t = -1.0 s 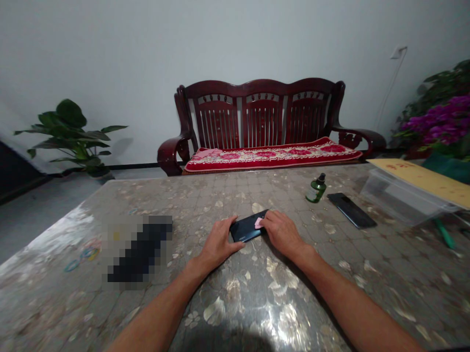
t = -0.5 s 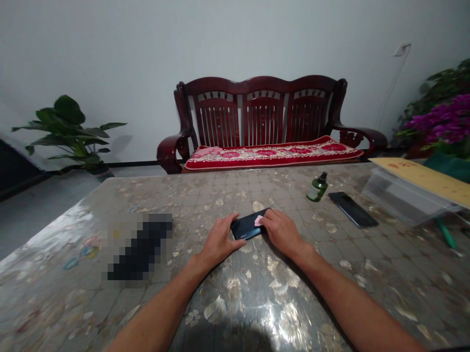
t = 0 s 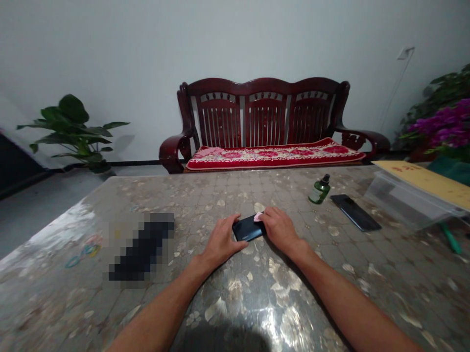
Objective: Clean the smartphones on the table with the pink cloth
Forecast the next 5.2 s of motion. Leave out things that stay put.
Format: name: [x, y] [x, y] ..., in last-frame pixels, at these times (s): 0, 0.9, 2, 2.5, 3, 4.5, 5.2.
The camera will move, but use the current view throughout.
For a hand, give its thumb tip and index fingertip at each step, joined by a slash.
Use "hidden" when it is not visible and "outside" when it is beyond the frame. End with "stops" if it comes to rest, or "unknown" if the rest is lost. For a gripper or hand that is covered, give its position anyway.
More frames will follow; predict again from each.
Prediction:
pink cloth: [258, 216] [269, 208] [264, 220] [264, 220] [265, 220] [250, 230] [260, 225]
right hand: [259, 222]/[256, 222] [273, 210]/[268, 212] [268, 223]/[263, 226] [267, 223]/[262, 226] [267, 224]/[262, 225] [257, 232]/[253, 233] [265, 229]/[260, 231]

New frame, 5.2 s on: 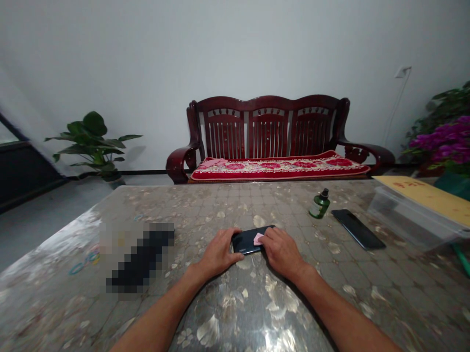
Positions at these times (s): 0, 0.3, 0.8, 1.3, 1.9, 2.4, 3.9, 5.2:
pink cloth: [258, 239] [262, 242] [259, 244] [261, 242] [263, 241] [259, 237] [245, 246] [271, 227]
right hand: [263, 243]/[259, 245] [268, 245]/[263, 248] [268, 249]/[260, 249] [265, 242]/[263, 245] [265, 241]/[265, 244] [263, 238]/[259, 242] [249, 243]/[248, 247] [268, 226]/[268, 231]

